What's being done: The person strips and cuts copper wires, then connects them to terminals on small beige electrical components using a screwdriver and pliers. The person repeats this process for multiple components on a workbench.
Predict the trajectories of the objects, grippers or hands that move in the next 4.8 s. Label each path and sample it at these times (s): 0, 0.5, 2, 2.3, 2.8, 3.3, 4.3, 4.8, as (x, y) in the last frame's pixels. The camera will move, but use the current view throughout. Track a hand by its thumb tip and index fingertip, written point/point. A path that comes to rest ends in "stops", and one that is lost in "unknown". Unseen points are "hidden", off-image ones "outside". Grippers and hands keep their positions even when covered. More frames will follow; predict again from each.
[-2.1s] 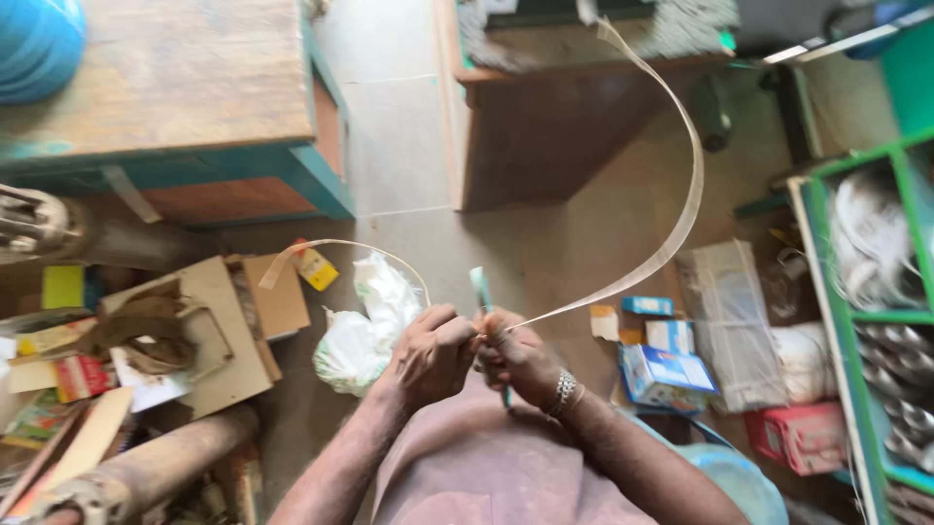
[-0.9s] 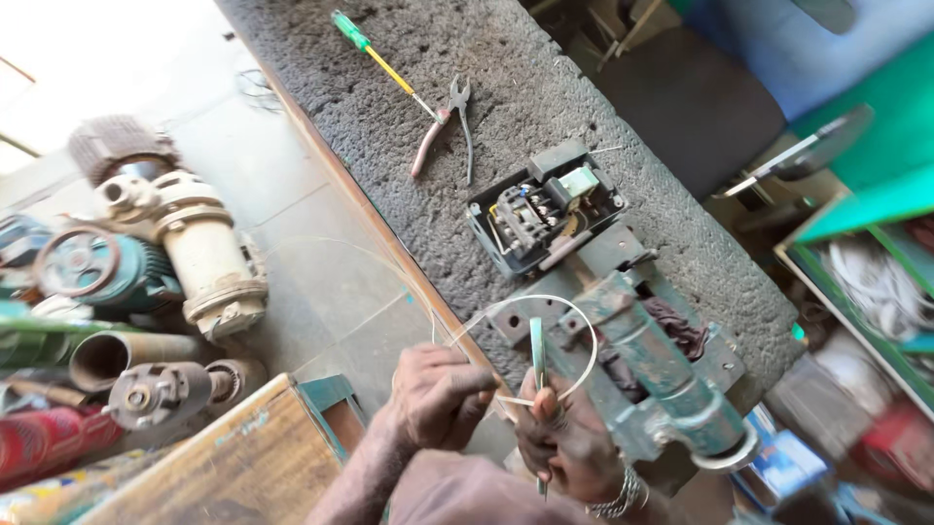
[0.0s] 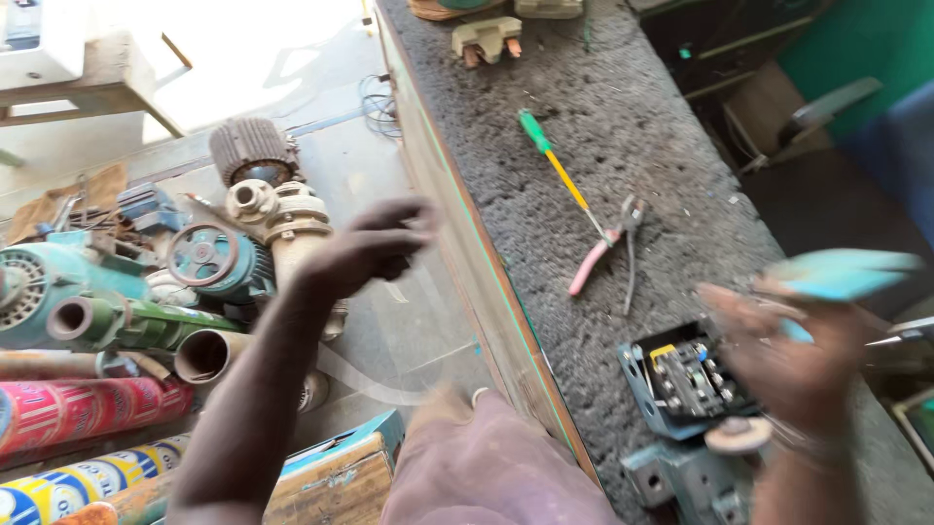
blue-handled scissors: (817, 292) (483, 134) (542, 102) (571, 172) (601, 193) (717, 363) (671, 240) (572, 138)
thin copper wire: (372, 386) (405, 257) outside outside outside (689, 317) (613, 236) (547, 158)
long white insulation strip: hidden hidden (534, 71) (577, 145) (618, 161) (713, 361) (629, 244) (647, 114)
left hand: (420, 239)/(432, 217) (457, 141)/(458, 127) outside outside (443, 26)/outside (367, 17)/outside (518, 120)/(576, 77) (539, 131)/(575, 70)
right hand: (717, 306)/(759, 301) (429, 153)/(458, 138) (584, 119)/(529, 90) (557, 182)/(543, 184) (575, 188)/(573, 199) (676, 343)/(690, 349) (647, 233)/(629, 245) (510, 145)/(547, 134)

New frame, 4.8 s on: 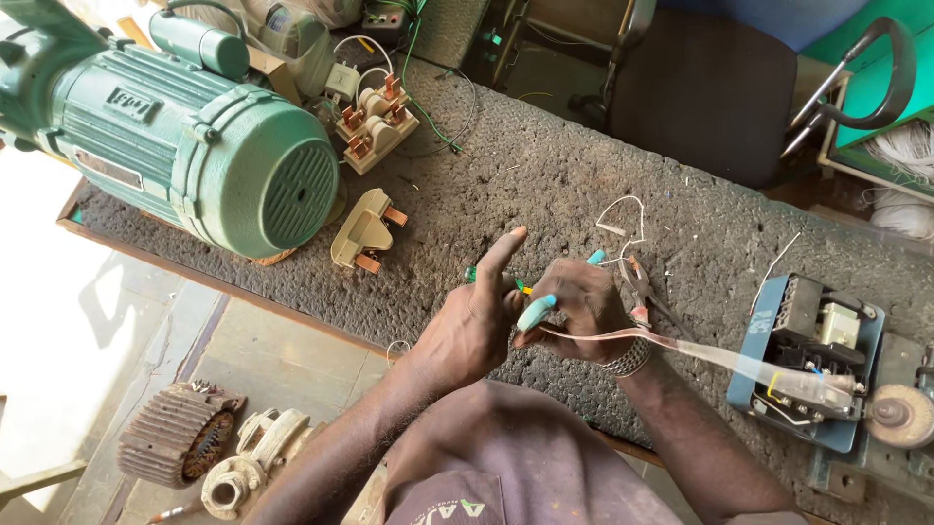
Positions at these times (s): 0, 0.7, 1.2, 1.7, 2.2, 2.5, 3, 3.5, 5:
blue-handled scissors: (562, 292) (811, 322) (526, 312) (733, 302) (593, 260) (571, 326) (581, 316) (574, 329) (704, 291)
thin copper wire: (562, 334) (401, 288) (590, 299) (488, 324) (448, 294) (468, 297) (445, 308) (460, 304) (392, 287)
left hand: (519, 303)/(508, 230) (373, 280)/(356, 256) (520, 331)/(511, 333) (414, 299)/(397, 323) (421, 264)/(416, 238) (419, 266)/(414, 242) (410, 276)/(408, 255) (410, 274)/(407, 256) (353, 242)/(336, 240)
right hand: (514, 347)/(532, 302) (894, 328)/(841, 300) (531, 323)/(513, 327) (765, 310)/(733, 321) (543, 321)/(581, 265) (521, 351)/(544, 326) (530, 359)/(560, 323) (516, 370)/(553, 331) (585, 333)/(550, 312)

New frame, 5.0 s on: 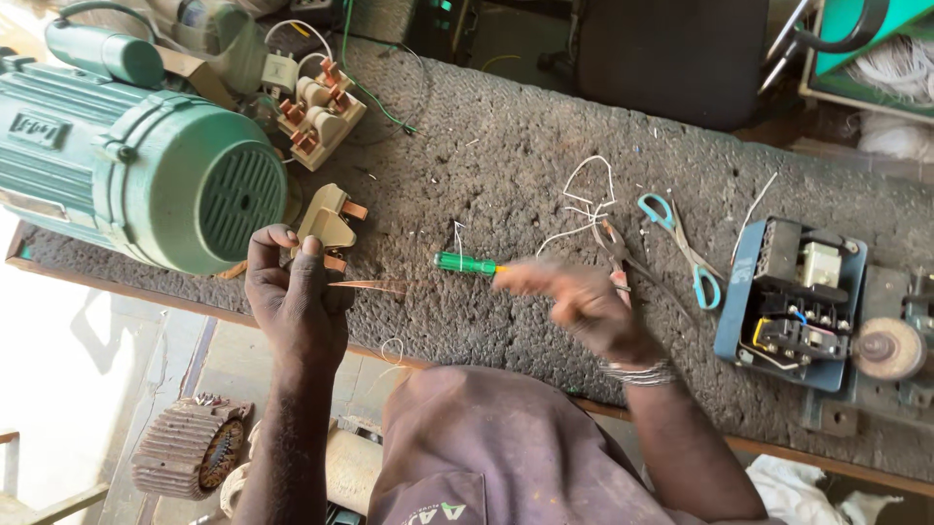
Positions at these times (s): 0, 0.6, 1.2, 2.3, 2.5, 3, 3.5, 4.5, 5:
thin copper wire: (358, 284) (289, 237) (366, 279) (439, 346) (399, 324) (288, 311) (349, 307) (473, 300) (476, 299)
green and yellow screwdriver: (499, 268) (499, 268) (499, 268) (499, 268) (499, 268) (612, 255) (616, 243) stops
beige ceramic fuse carrier: (328, 223) (328, 223) (328, 223) (328, 223) (328, 223) (356, 224) (477, 284) (490, 301) (491, 300)
left hand: (310, 244)/(291, 244) (291, 236)/(262, 238) (318, 284)/(292, 256) (387, 308)/(375, 259) (384, 272)/(398, 269) (382, 248)/(327, 213) (491, 317)/(458, 264) (494, 326)/(483, 298) (492, 324)/(484, 293)
right hand: (557, 308)/(523, 290) (544, 342)/(552, 345) (527, 324)/(519, 313) (446, 298)/(445, 313) (403, 330)/(404, 325) (601, 265)/(594, 238) (507, 296)/(510, 277) (496, 309)/(503, 294) (498, 305)/(506, 293)

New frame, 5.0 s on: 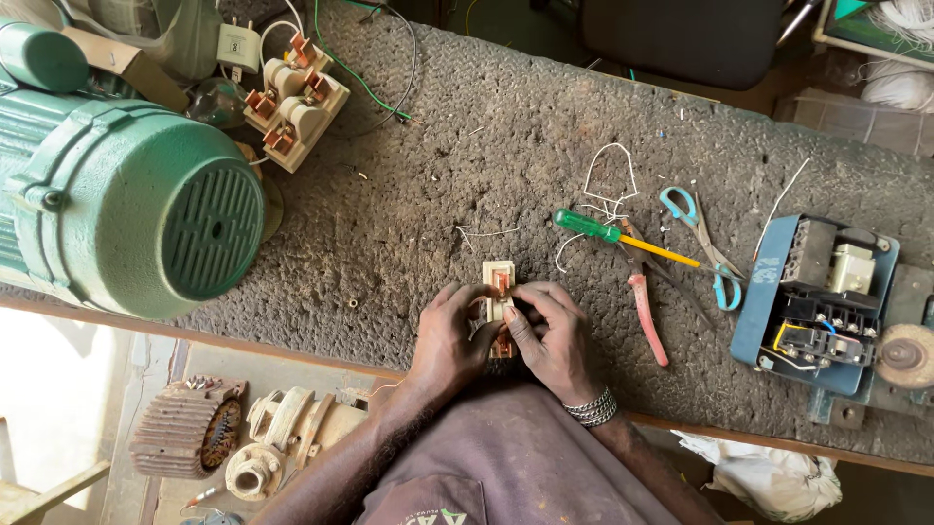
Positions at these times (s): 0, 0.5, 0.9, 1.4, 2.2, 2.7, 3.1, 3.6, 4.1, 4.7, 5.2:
thin copper wire: (482, 300) (486, 295) (491, 303) (491, 298) (488, 299) (385, 342) (383, 350) (375, 362) (481, 298) (394, 364) (385, 351)
left hand: (499, 324)/(490, 292) (502, 320)/(491, 292) (502, 317)/(491, 289) (504, 318)/(491, 287) (495, 309)/(483, 294) (489, 316)/(492, 294) (483, 290)/(482, 281) (483, 302)/(489, 295) (503, 334)/(489, 295) (511, 319)/(494, 287) (502, 321)/(488, 290)
right hand: (506, 310)/(514, 293) (504, 307)/(511, 292) (508, 306)/(513, 287) (510, 306)/(513, 288) (519, 306)/(523, 282) (527, 302)/(524, 293) (514, 290)/(515, 282) (515, 300)/(515, 291) (516, 304)/(516, 296) (521, 325)/(506, 298) (505, 290)/(503, 262)

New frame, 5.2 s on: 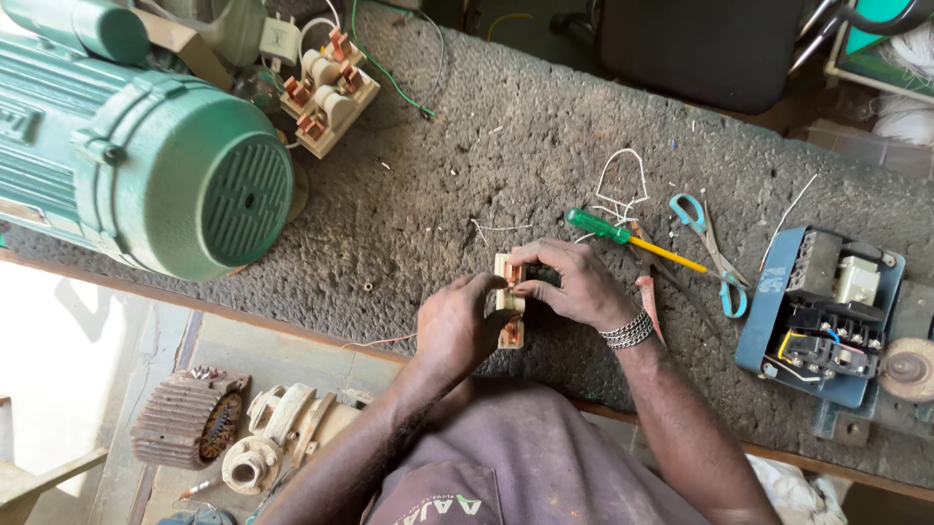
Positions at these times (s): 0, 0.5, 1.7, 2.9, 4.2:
thin copper wire: (394, 340) (406, 319) (382, 325) (372, 313) (382, 311)
green and yellow screwdriver: (645, 245) (645, 245) (665, 202) (671, 234) (664, 230)
beige ceramic fuse carrier: (509, 299) (524, 279) (500, 293) stops
left hand: (510, 318)/(498, 287) (528, 297)/(513, 284) (499, 312)/(496, 280) stops
right hand: (515, 287)/(514, 260) (520, 266)/(521, 245) (670, 243)/(671, 242) (590, 256)/(596, 246) (575, 248)/(577, 242)

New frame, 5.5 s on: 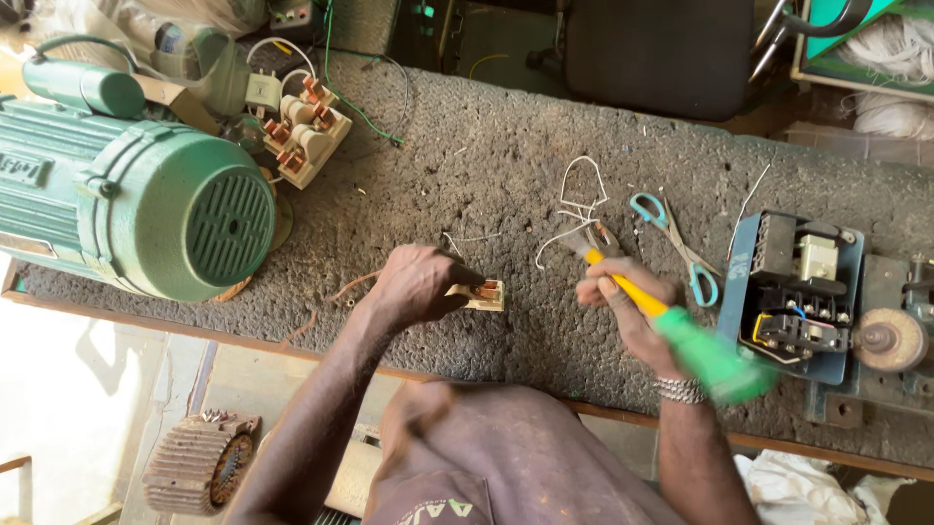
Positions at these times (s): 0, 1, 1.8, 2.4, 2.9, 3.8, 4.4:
thin copper wire: (347, 287) (331, 306) (371, 290) (406, 196) (495, 298) (487, 203) (485, 220)
green and yellow screwdriver: (649, 306) (591, 275) stops
beige ceramic fuse carrier: (476, 295) (473, 302) (469, 312) (475, 312) (471, 313) (422, 311) (421, 321)
left hand: (468, 291)/(483, 282) (446, 261)/(450, 244) (479, 322)/(459, 271) (496, 323)/(470, 266) (495, 323)/(468, 265) (443, 285)/(422, 249) (427, 322)/(407, 273)
right hand: (602, 277)/(591, 270) (468, 328)/(488, 316) (470, 279)/(471, 244) (459, 238)/(480, 198) (603, 190)/(606, 158) (715, 161)/(700, 151) (890, 176)/(886, 165)

